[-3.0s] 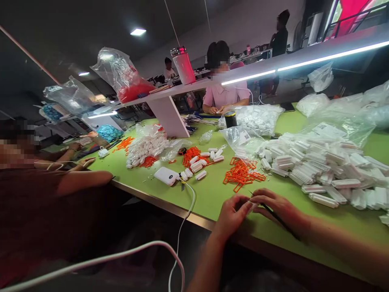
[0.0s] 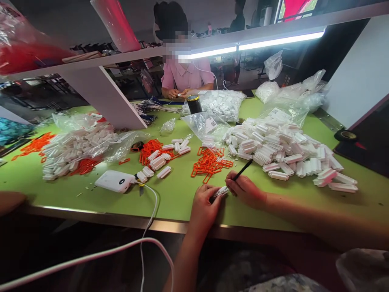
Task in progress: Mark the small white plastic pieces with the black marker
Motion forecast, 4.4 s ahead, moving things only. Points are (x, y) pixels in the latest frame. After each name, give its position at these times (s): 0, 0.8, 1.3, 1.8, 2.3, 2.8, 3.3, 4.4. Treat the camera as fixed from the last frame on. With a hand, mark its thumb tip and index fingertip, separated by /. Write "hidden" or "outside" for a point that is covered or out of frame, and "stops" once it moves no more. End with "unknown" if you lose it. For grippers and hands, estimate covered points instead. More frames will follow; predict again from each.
black marker: (241, 172) (232, 178) (241, 168) (240, 170) (238, 172) stops

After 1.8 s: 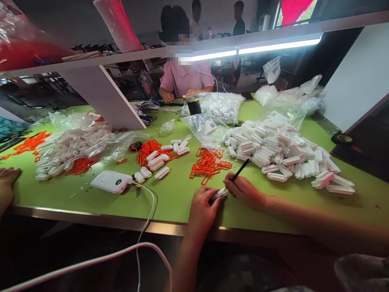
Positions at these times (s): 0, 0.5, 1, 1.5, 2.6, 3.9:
black marker: (239, 171) (237, 174) (240, 175) (237, 177) (239, 175) (237, 182)
right hand: (223, 180)/(229, 188) (221, 182)/(228, 189) (223, 181)/(230, 188) (222, 184)/(227, 190) (223, 182)/(228, 189) (221, 188)/(226, 194)

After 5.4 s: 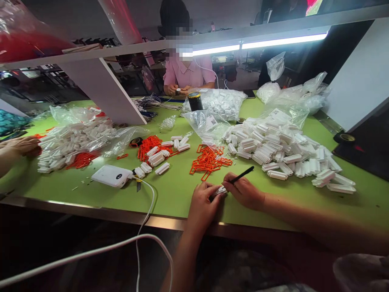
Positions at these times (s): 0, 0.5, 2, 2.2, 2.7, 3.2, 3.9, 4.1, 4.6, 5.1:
black marker: (241, 176) (236, 177) (239, 170) (236, 172) (238, 175) (232, 176) (238, 175) (237, 175) (231, 183) (239, 177)

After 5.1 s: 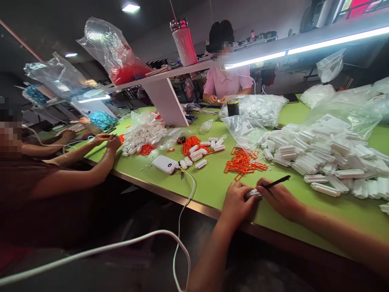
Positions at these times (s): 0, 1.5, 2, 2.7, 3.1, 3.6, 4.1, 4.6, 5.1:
black marker: (275, 182) (277, 180) (259, 190) (274, 174) (274, 173) (268, 177) (276, 178) (275, 177) (268, 179)
right hand: (256, 187)/(258, 194) (256, 184)/(261, 191) (249, 192)/(255, 198) (256, 180)/(260, 189) (256, 180)/(260, 189) (252, 184)/(257, 192) (256, 183)/(259, 191) (256, 183)/(259, 190) (252, 184)/(255, 192)

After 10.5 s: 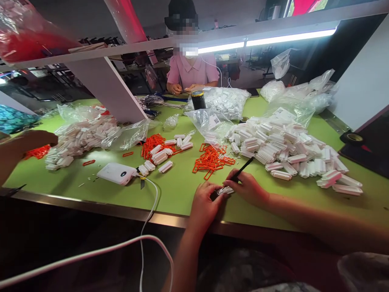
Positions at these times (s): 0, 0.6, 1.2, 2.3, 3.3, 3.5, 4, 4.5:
black marker: (241, 170) (237, 175) (241, 170) (240, 174) (240, 173) (237, 173) (240, 172) (233, 181)
right hand: (223, 180)/(227, 184) (221, 185)/(224, 188) (223, 180)/(226, 184) (223, 184)/(227, 188) (221, 184)/(225, 188) (221, 185)/(225, 188) (221, 182)/(226, 186) (219, 187)/(223, 192)

